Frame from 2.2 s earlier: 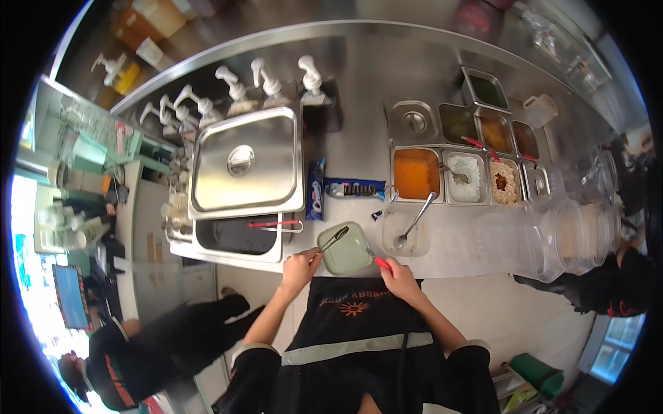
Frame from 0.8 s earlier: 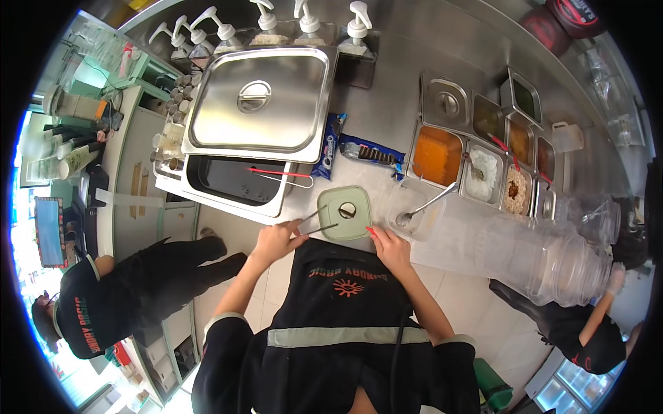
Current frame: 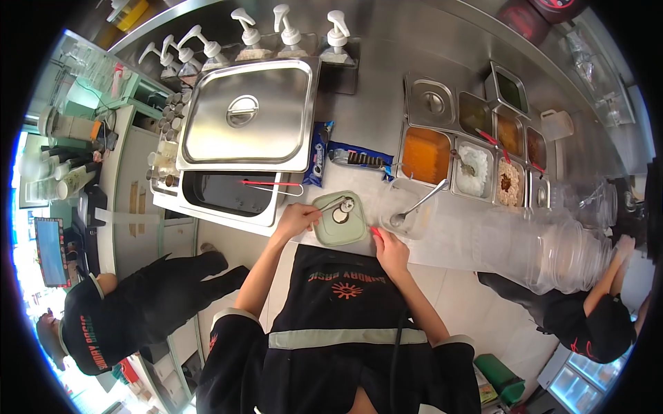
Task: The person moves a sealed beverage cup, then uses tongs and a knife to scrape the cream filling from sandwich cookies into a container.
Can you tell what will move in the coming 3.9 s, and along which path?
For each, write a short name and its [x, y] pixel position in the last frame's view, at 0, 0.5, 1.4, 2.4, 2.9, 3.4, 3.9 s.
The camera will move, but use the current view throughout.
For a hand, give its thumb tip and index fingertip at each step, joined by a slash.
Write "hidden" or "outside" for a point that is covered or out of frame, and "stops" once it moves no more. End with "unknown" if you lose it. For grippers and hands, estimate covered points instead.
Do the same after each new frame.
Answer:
metal tongs: [329, 206] [326, 227] [331, 225] [351, 212] [325, 216] [318, 208] [336, 220]
red-handled knife: [374, 230] [360, 234] [362, 231] [379, 238] [374, 235] [369, 226] [365, 225]
chocolate cookie half: [347, 204] [339, 229] [343, 225] [364, 211] [410, 208] stops
left hand: [320, 216]/[320, 217] [313, 230]/[309, 227] [314, 226]/[311, 226] [333, 219]/[332, 213] [322, 230]/[319, 231] [316, 220]/[311, 214] [332, 233]/[331, 238]

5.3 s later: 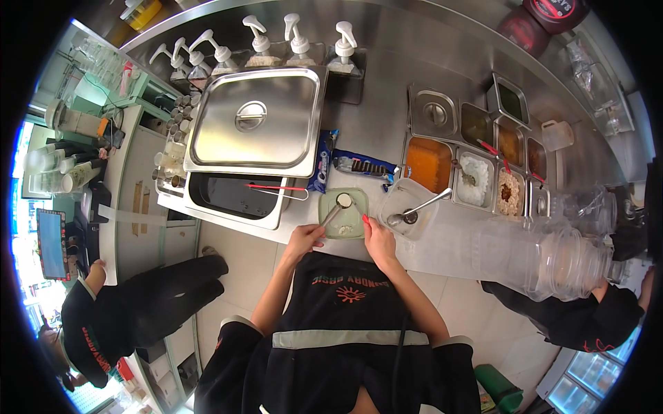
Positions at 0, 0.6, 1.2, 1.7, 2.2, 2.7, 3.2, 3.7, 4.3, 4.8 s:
metal tongs: [329, 216] [328, 228] [325, 233] [376, 223] [341, 175] [341, 178] [330, 227] [330, 226] [321, 208] [324, 229]
red-handled knife: [365, 217] [355, 232] [356, 231] [371, 235] [374, 233] [378, 234] [367, 239] [366, 238] [365, 228] [372, 225]
chocolate sandwich cookie: [344, 200] [342, 210] [337, 216] [403, 220] [410, 230] stops
chocolate sandwich cookie: hidden hidden hidden hidden [354, 163] [353, 167] [343, 226] [341, 227] [346, 208] [346, 208]
left hand: [322, 228]/[324, 231] [320, 238]/[325, 241] [315, 246]/[319, 249] [360, 234]/[361, 238] [338, 189]/[332, 189] [333, 194]/[328, 195] [312, 234]/[311, 229] [308, 230]/[308, 226] [315, 222]/[307, 208] [318, 236]/[313, 240]
right hand: [365, 225]/[369, 223] [365, 240]/[362, 229] [365, 240]/[364, 228] [372, 241]/[374, 229] [377, 242]/[379, 231] [378, 242]/[381, 232] [376, 246]/[375, 238] [376, 245]/[373, 237] [370, 235]/[370, 228] [375, 233]/[379, 227]

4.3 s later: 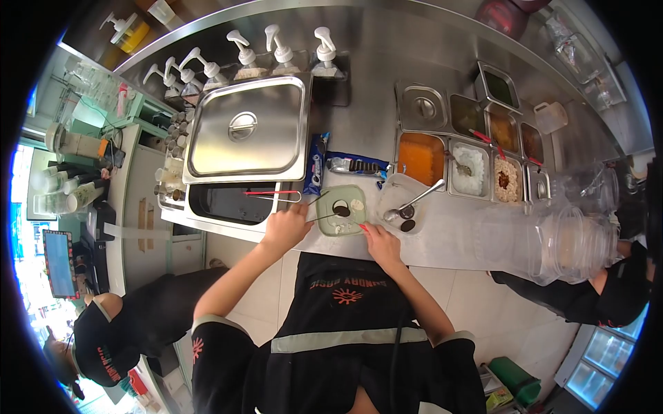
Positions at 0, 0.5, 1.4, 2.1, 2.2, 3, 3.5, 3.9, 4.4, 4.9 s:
metal tongs: [316, 209] [322, 230] [332, 223] [321, 240] [322, 241] [329, 237] [373, 223] [324, 209] [334, 203] [334, 216]
chocolate sandwich cookie: [341, 209] [341, 209] [340, 208] [335, 222] [337, 224] [342, 221] [394, 212] [385, 213] stops
chocolate cookie half: hidden [352, 198] [351, 198] [351, 198] [351, 198] [351, 198] [351, 198] [351, 198] [352, 198] [348, 214]
left hand: [311, 223]/[302, 210] [316, 237]/[312, 242] [324, 236]/[326, 240] [313, 247]/[317, 251] [314, 248]/[318, 251] [319, 246]/[322, 250] [354, 235]/[357, 239] [319, 217]/[320, 221] [325, 211]/[326, 217] [317, 222]/[315, 221]

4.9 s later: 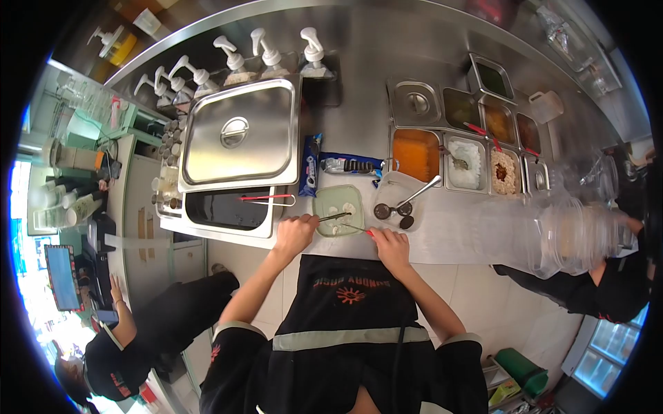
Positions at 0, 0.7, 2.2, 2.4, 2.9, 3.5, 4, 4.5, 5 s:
metal tongs: [330, 217] [329, 214] [328, 208] [327, 208] [334, 201] [332, 175] [335, 172] [319, 198] [321, 215]
red-handled knife: [367, 232] [352, 222] [351, 226] [354, 231] [365, 236] [371, 236] [373, 234] [357, 230] [351, 232]
chocolate cookie half: [344, 214] [335, 218] [338, 216] [339, 214] [359, 202] [408, 199] stops
chocolate sandwich cookie: hidden hidden hidden hidden hidden [342, 164] [345, 163] [331, 186] [336, 207]
left hand: [314, 224]/[312, 223] [311, 213]/[310, 212] [307, 208]/[309, 207] [309, 209]/[307, 208] [318, 209]/[319, 208] [327, 191]/[320, 192] [331, 186]/[323, 189] [309, 215]/[304, 213] [308, 224]/[303, 223]
right hand: [375, 238]/[374, 229] [364, 229]/[360, 222] [359, 232]/[356, 226] [359, 237]/[358, 230] [372, 243]/[370, 236] [377, 244]/[376, 236] [377, 241]/[378, 232] [364, 237]/[363, 230] [361, 239]/[356, 230]

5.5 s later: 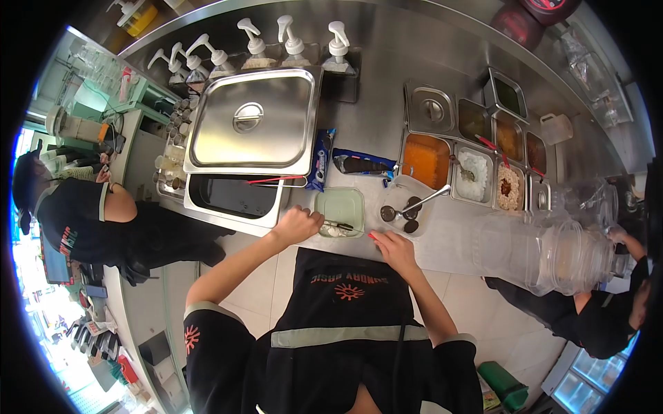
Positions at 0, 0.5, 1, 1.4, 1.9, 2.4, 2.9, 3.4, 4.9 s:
metal tongs: [334, 223] [335, 216] [324, 208] [326, 207] [335, 200] [330, 211] [337, 217] [337, 217] [329, 221]
red-handled knife: [370, 235] [368, 231] [367, 225] [370, 220] [371, 221] [370, 228] [363, 230] [366, 230] [375, 225]
chocolate sandwich cookie: [345, 226] [346, 220] [350, 206] stops
chocolate cookie half: hidden hidden hidden [352, 194] [352, 195] [348, 208] [346, 220] [346, 222] [390, 204]
left hand: [312, 224]/[311, 222] [314, 217]/[311, 214] [315, 218]/[302, 213] [315, 219]/[314, 224] [324, 211]/[326, 212] [314, 220]/[314, 216] [317, 217]/[317, 216] [317, 216]/[317, 215] [317, 232]/[317, 234]
right hand: [377, 243]/[374, 233] [375, 239]/[372, 230] [370, 233]/[371, 222] [371, 229]/[375, 217] [372, 230]/[376, 220] [373, 237]/[374, 227] [372, 237]/[368, 230] [374, 238]/[371, 231] [378, 236]/[380, 225]

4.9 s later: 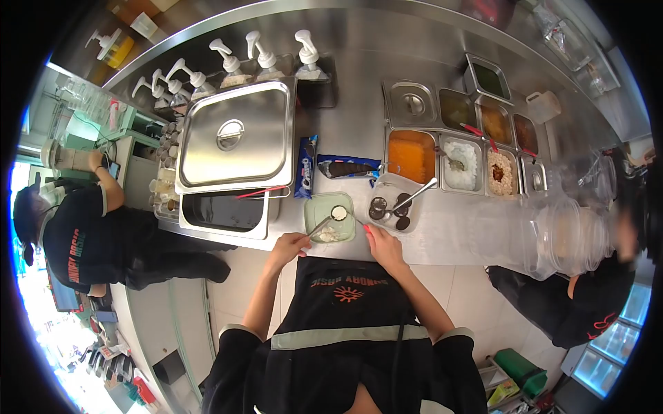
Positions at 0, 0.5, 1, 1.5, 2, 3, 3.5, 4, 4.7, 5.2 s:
metal tongs: [319, 227] [325, 226] [321, 226] [314, 236] [313, 235] [351, 231] [326, 183] [329, 181] [308, 216] [323, 230]
red-handled knife: [365, 226] [364, 227] [357, 229] [345, 235] [344, 235] [360, 235] [360, 231] [361, 232] [348, 233] [360, 236]
chocolate sandwich cookie: [339, 212] [341, 212] [338, 212] [327, 219] [325, 217] [374, 212] stops
chocolate sandwich cookie: hidden hidden hidden hidden hidden hidden [334, 168] [338, 167] [323, 199] [336, 227]
left hand: [308, 238]/[309, 240] [313, 237]/[316, 237] [310, 238]/[313, 237] [307, 249]/[310, 250] [305, 248]/[309, 250] [331, 242]/[333, 237] [321, 196]/[321, 197] [322, 194]/[325, 194] [301, 232]/[299, 226] [303, 240]/[307, 230]
right hand: [369, 237]/[370, 225] [368, 235]/[370, 226] [365, 239]/[362, 228] [358, 241]/[350, 228] [358, 241]/[351, 228] [361, 237]/[360, 225] [364, 239]/[362, 227] [365, 241]/[363, 228] [354, 239]/[350, 230] [370, 243]/[364, 233]

